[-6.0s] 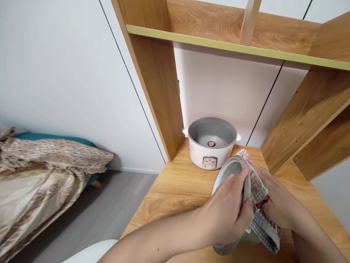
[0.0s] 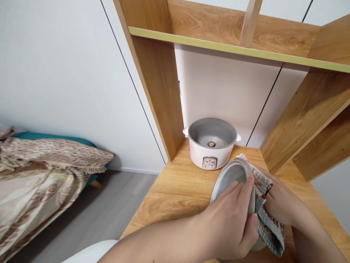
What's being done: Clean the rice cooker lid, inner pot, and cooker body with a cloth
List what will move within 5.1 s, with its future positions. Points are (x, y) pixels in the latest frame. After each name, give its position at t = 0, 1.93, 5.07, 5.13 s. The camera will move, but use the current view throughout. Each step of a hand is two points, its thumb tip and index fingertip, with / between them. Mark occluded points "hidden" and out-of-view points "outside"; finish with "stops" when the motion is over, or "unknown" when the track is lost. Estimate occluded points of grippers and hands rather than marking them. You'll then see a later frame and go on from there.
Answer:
left hand: (252, 220)/(258, 177) (249, 211)/(250, 175) (259, 227)/(260, 182) (259, 228)/(261, 184)
right hand: (252, 183)/(241, 161) (248, 193)/(238, 165) (255, 187)/(243, 166) (255, 187)/(241, 169)

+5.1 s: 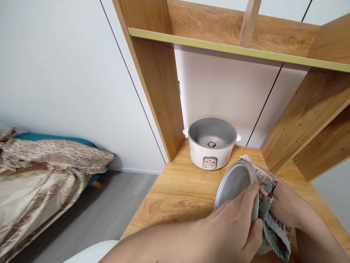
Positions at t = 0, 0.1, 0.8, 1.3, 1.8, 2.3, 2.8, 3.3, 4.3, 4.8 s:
checkered patterned cloth: (267, 205) (268, 205) (264, 205) stops
left hand: (259, 227)/(260, 182) (260, 228)/(261, 184) (256, 214)/(254, 180) (253, 211)/(253, 172) (254, 212)/(253, 173) (254, 210)/(252, 171) (252, 208)/(252, 170) (252, 207)/(253, 169) (253, 211)/(253, 171) (254, 214)/(253, 171)

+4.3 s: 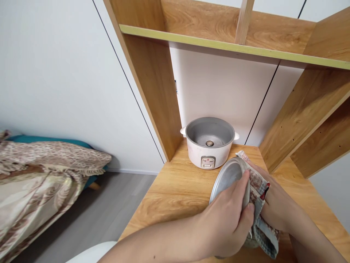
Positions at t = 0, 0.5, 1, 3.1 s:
left hand: (250, 209)/(250, 169) (251, 212)/(250, 169) (252, 218)/(254, 171) (249, 203)/(247, 169)

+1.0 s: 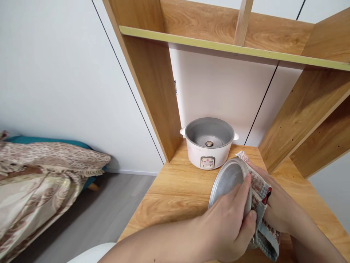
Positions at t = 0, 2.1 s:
left hand: (251, 219)/(253, 172) (248, 204)/(247, 169)

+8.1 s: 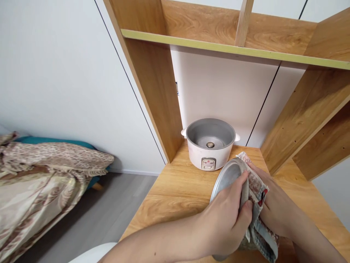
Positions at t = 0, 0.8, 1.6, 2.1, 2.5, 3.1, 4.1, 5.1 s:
left hand: (248, 204)/(249, 170) (248, 206)/(249, 170) (250, 213)/(248, 174) (250, 210)/(247, 173) (248, 205)/(248, 170) (250, 212)/(247, 174) (250, 208)/(250, 173) (251, 215)/(248, 175)
right hand: (249, 192)/(240, 162) (248, 185)/(237, 160) (248, 189)/(237, 163) (248, 194)/(242, 163) (248, 195)/(242, 164) (247, 196)/(245, 163) (247, 199)/(243, 167) unknown

